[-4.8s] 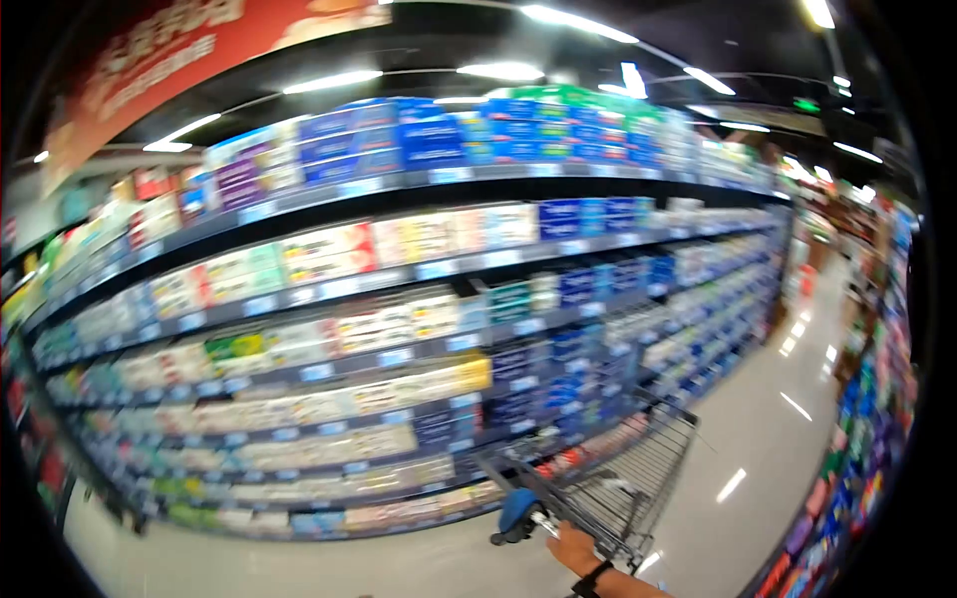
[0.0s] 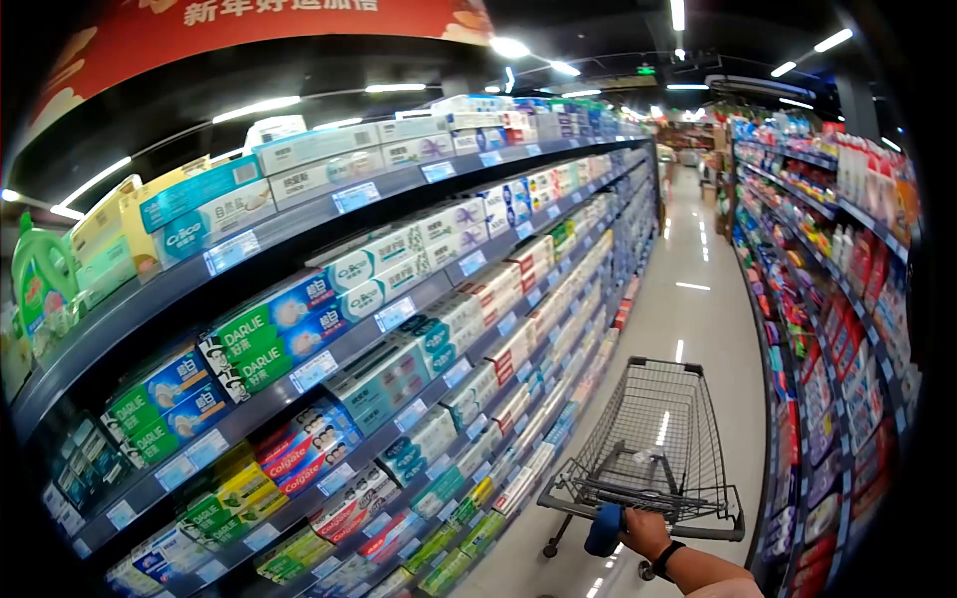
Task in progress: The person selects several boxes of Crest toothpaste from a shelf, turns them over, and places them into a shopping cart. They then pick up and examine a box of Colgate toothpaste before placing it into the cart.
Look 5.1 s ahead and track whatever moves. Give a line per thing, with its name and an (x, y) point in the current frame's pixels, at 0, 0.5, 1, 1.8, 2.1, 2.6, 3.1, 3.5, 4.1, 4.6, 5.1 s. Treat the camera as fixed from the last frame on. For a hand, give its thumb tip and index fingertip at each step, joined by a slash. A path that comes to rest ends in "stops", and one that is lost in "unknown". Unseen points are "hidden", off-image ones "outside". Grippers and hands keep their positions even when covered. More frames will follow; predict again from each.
gray wire shopping cart: hidden (659, 458) (673, 447) (651, 443) (652, 447) (656, 457) (661, 462) (672, 468) (668, 491) (659, 513) (633, 534)

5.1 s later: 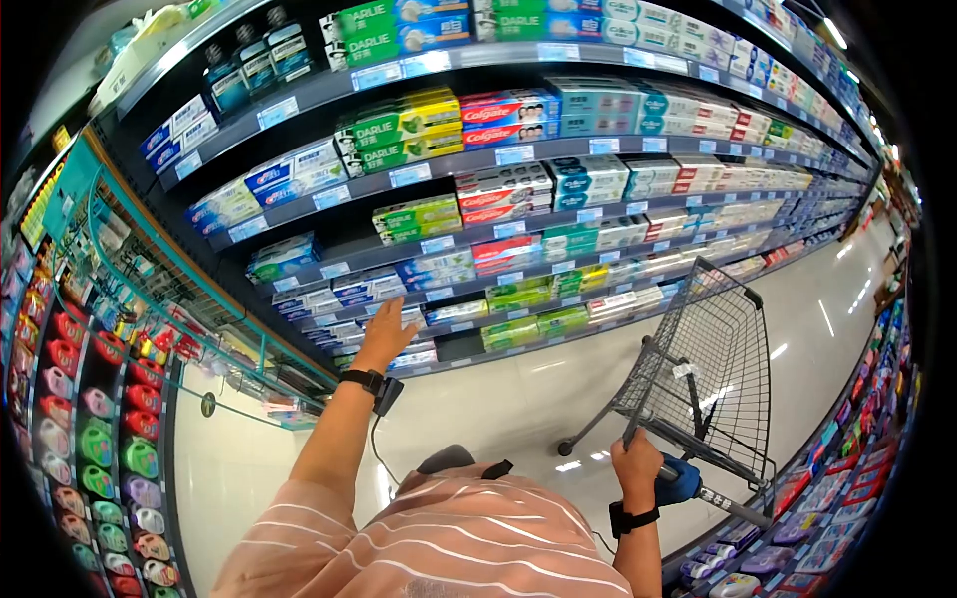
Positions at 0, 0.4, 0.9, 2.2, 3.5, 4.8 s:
gray wire shopping cart: (706, 377) (681, 368) (633, 361) (572, 354) (592, 460) (545, 454)
left hand: (414, 326)/(398, 299) (389, 323)/(375, 299) (358, 323)/(348, 301) (329, 333)/(326, 316) (437, 399)/(447, 373) (451, 472)/(455, 457)
right hand: (620, 442)/(634, 438) (604, 443)/(617, 444) (566, 435)/(582, 431) (511, 448)/(527, 442) (470, 595)/(481, 595) (456, 510)/(473, 495)

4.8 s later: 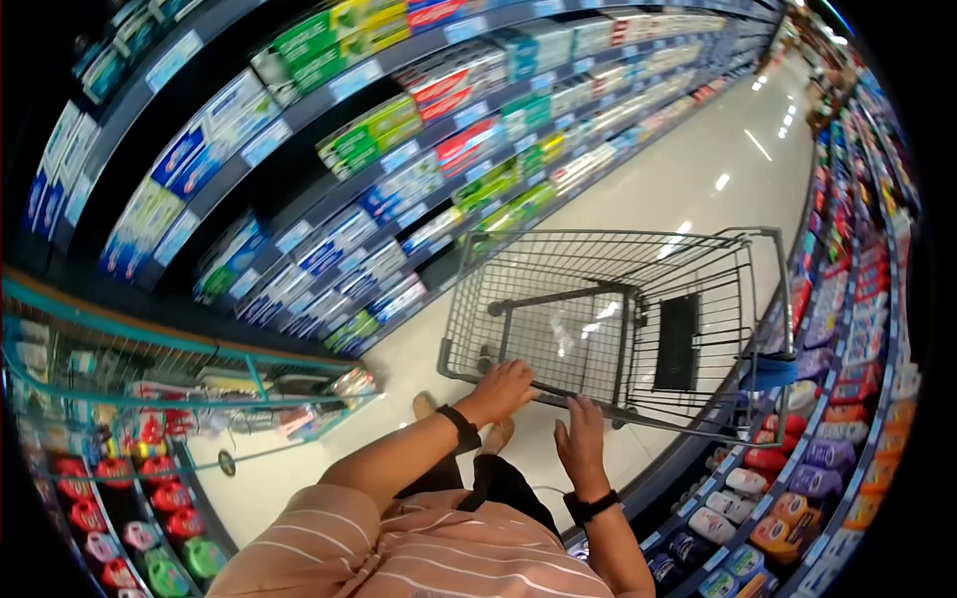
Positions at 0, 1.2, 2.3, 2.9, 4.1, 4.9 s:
gray wire shopping cart: (616, 326) (583, 274) (573, 261) (570, 274) (568, 272) (567, 262)
left hand: (531, 392)/(525, 374) (290, 286)/(275, 270) (282, 298)/(273, 277) (281, 294)/(272, 275) (264, 292)/(258, 302) (264, 294)/(259, 302)
right hand: (560, 427)/(571, 402) (503, 395)/(505, 381) (482, 402)/(490, 395) (485, 403)/(492, 396) (482, 403)/(487, 394) (409, 341)/(413, 329)

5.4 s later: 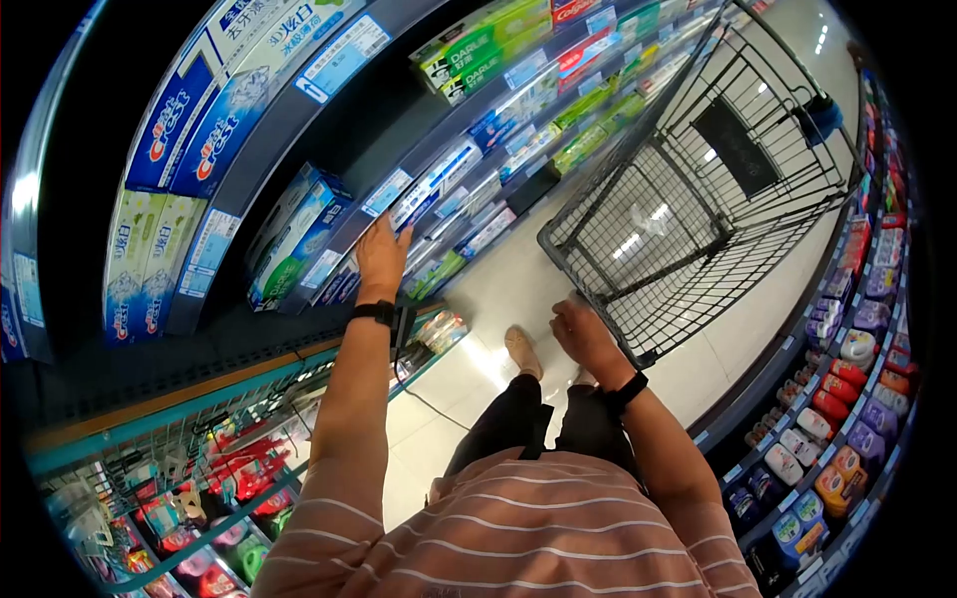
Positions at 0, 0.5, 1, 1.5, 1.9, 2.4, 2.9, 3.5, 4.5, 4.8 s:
gray wire shopping cart: (688, 194) (688, 194) (701, 186) (711, 187) stops
blue and white Crest toothpaste box: (434, 179) (441, 175) (438, 185) (444, 221) (519, 254) (559, 290) (572, 306) (581, 306) (599, 319) (593, 323)
left hand: (409, 230)/(381, 208) (421, 217)/(399, 194) (427, 226)/(403, 207) (436, 261)/(414, 248) (502, 301)/(492, 286) (532, 341)/(526, 322) (545, 362)/(542, 342) (557, 361)/(553, 338) (579, 374)/(570, 349) (573, 379)/(565, 353)
right hand: (555, 323)/(557, 311) (583, 342)/(586, 331) (612, 358)/(625, 352) (622, 352)/(633, 350) (799, 413)/(782, 388) unknown

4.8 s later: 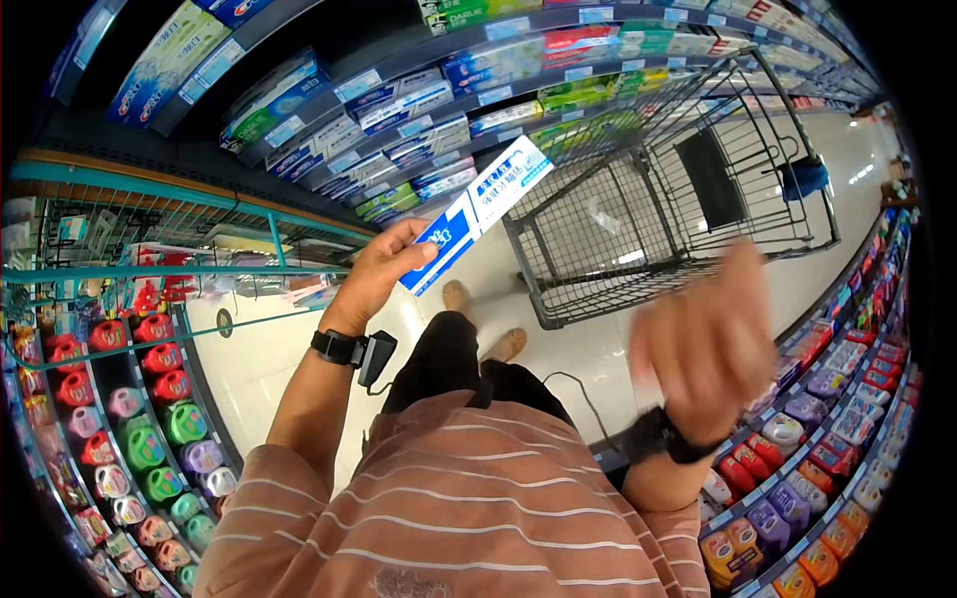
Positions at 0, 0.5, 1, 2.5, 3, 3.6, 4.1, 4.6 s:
blue and white Crest toothpaste box: (474, 214) (482, 202) (491, 181) (536, 241) (511, 228) (492, 223) (497, 205) (528, 201)
left hand: (433, 246)/(440, 232) (438, 222)/(454, 221) (429, 170)/(456, 174) (463, 244)/(477, 239) (454, 224)/(464, 229) (440, 215)/(451, 226) (458, 229)/(455, 207) (405, 110)/(395, 87)
right hand: (731, 315)/(706, 302) (545, 186)/(540, 165) (555, 165)/(553, 155) (609, 232)/(587, 217) (569, 224)/(557, 214) (547, 216)/(534, 212) (548, 191)/(529, 194) (548, 179)/(532, 185)

